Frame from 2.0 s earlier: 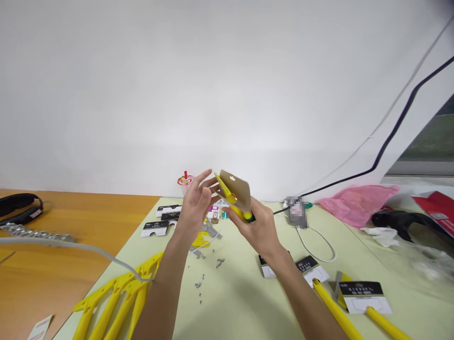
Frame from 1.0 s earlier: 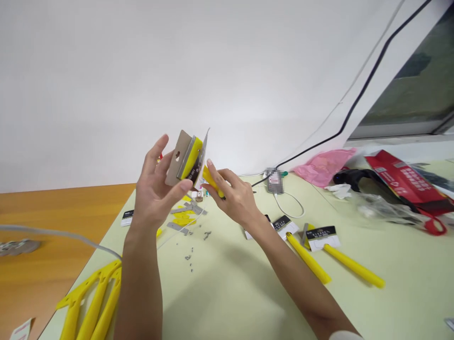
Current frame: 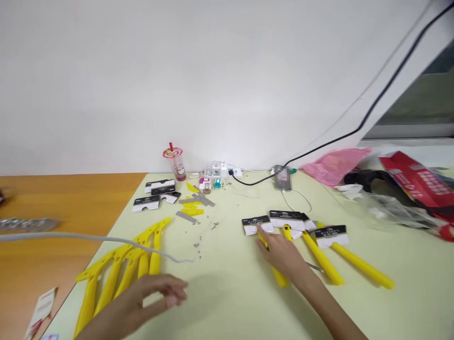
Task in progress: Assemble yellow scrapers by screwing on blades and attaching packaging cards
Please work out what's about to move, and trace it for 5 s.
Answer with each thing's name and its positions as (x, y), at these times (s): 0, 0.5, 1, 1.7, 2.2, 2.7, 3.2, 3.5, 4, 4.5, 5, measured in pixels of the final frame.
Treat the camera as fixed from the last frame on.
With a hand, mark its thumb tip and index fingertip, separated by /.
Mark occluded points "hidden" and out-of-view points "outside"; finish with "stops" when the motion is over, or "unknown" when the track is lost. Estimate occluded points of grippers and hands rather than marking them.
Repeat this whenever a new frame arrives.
green and yellow screwdriver: (287, 232) (255, 210) (262, 204) (264, 198) (242, 197) (262, 185) (245, 193) (240, 197) (241, 199) (234, 183) (239, 179)
yellow scraper: (128, 272) hidden hidden (124, 265) (231, 185) (249, 169) (228, 183) (220, 189) (221, 192) (234, 197) (241, 197)
gray metal blade: hidden hidden hidden hidden hidden hidden hidden (191, 171) (205, 177) (218, 173) (221, 173)
left hand: (175, 300)/(186, 286) (156, 232)/(155, 230) (153, 217)/(133, 215) (140, 245)/(130, 254) (215, 178)/(217, 171) (198, 200)/(193, 197) (193, 193)/(188, 194) (197, 175)/(193, 173) (209, 181)/(209, 181) (218, 178)/(219, 176) (205, 181)/(209, 179)
right hand: (261, 239)/(259, 226) (238, 214)/(238, 198) (237, 211)/(232, 195) (240, 204)/(236, 190) (217, 204)/(215, 195) (243, 186)/(255, 189) (231, 195)/(237, 198) (230, 201)/(233, 204) (230, 204)/(239, 206) (212, 178)/(222, 199) (219, 173)/(229, 194)

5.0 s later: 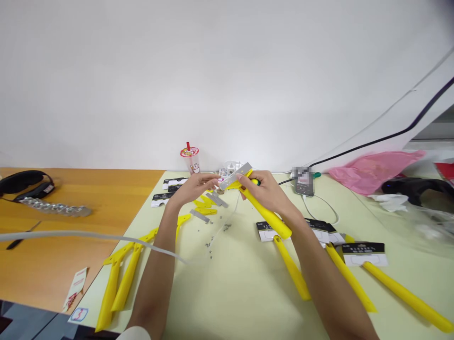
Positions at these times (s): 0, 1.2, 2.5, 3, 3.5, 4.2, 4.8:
yellow scraper: (258, 204) (254, 207) (243, 206) (243, 204) (246, 203) stops
yellow plastic clamp plate: hidden (216, 179) (226, 177) (229, 177) (231, 176) (234, 175) (235, 174)
left hand: (219, 182)/(223, 180) (216, 178)/(217, 178) (229, 183)/(227, 173) (226, 176)/(228, 177) (223, 180)/(221, 179) (225, 169)/(224, 173) (231, 175)/(227, 175)
right hand: (234, 175)/(244, 197) (229, 181)/(239, 203) (222, 180)/(227, 194) (223, 180)/(230, 196) (227, 179)/(234, 195) (231, 179)/(237, 196) (231, 180)/(236, 196)

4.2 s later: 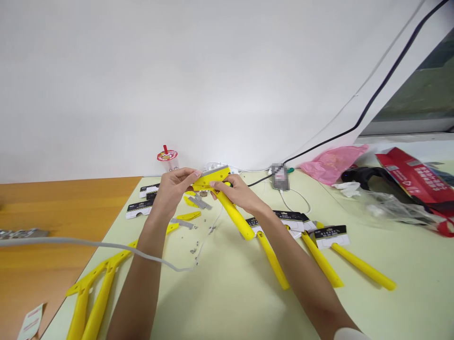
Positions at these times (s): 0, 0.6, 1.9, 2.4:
gray metal blade: (213, 170) hidden (204, 176) hidden
left hand: (203, 172)/(203, 176) (209, 177)/(206, 178) (207, 189)/(205, 174) (207, 179)/(206, 177)
right hand: (210, 181)/(217, 199) (210, 182)/(216, 198) (206, 183)/(215, 201) (203, 190)/(212, 202)

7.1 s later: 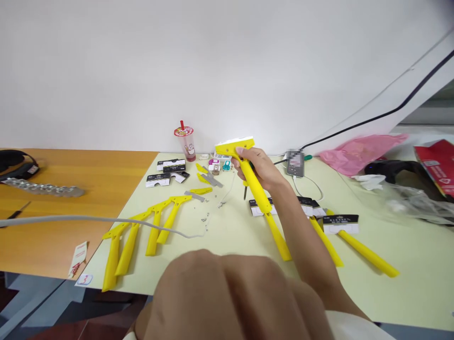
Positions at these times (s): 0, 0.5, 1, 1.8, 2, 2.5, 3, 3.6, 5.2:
green and yellow screwdriver: (247, 182) (245, 188) (259, 165) (266, 230) (267, 228) hidden hidden (248, 186) hidden
yellow scraper: (248, 174) (244, 178) (257, 184) (267, 217) (269, 218) (259, 197) (256, 176) (250, 176) (248, 200)
gray metal blade: (234, 140) (225, 149) (240, 152) (248, 189) (249, 187) (240, 161) (248, 139) hidden hidden
yellow plastic clamp plate: (234, 146) (226, 156) (241, 158) (250, 194) (249, 192) (241, 167) (247, 145) (241, 152) (231, 167)
small metal screw: hidden hidden hidden hidden hidden (197, 172) (233, 146) hidden hidden
right hand: (234, 147)/(237, 164) (227, 159)/(232, 171) (240, 161)/(245, 176) (251, 194)/(254, 203) (249, 194)/(253, 206) (239, 170)/(243, 187) (239, 146)/(241, 165) (235, 150)/(237, 162) unknown

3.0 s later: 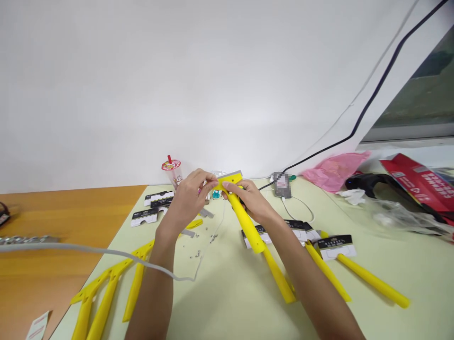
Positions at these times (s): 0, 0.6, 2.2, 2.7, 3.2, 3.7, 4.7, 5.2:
green and yellow screwdriver: hidden (236, 220) hidden (235, 272) (235, 275) (239, 276) (232, 256) (236, 217)
yellow scraper: (240, 211) (237, 208) (234, 240) (231, 247) (229, 249) (234, 253) (233, 235) (228, 222)
yellow plastic clamp plate: (228, 180) (225, 185) (214, 206) (205, 218) (198, 223) (204, 220) (216, 197) (228, 187)
left hand: (216, 180)/(216, 186) (213, 184)/(217, 187) (222, 197)/(220, 197) (225, 205)/(221, 195) (219, 211)/(217, 201) (220, 206)/(214, 208) (209, 202)/(224, 198) (221, 201)/(224, 181)

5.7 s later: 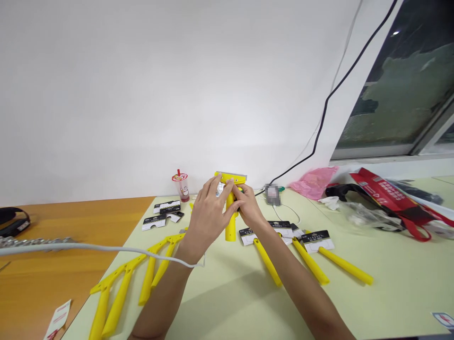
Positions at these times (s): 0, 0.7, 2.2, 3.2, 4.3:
green and yellow screwdriver: (237, 208) (241, 212) (233, 203) (227, 201) (235, 209)
yellow scraper: (231, 203) (229, 204) (196, 223) (204, 224) (202, 232)
gray metal blade: (232, 174) (231, 171) (202, 199) (207, 203) (209, 206)
yellow plastic clamp plate: (231, 178) (230, 177) (202, 204) (208, 209) (209, 213)
left hand: (238, 201)/(234, 180) (237, 199)/(236, 177) (200, 232)/(195, 202) (206, 237)/(202, 208) (204, 246)/(202, 205)
right hand: (227, 182)/(232, 194) (228, 185)/(232, 196) (222, 202)/(218, 200) (218, 204)/(216, 209) (220, 211)/(217, 213)

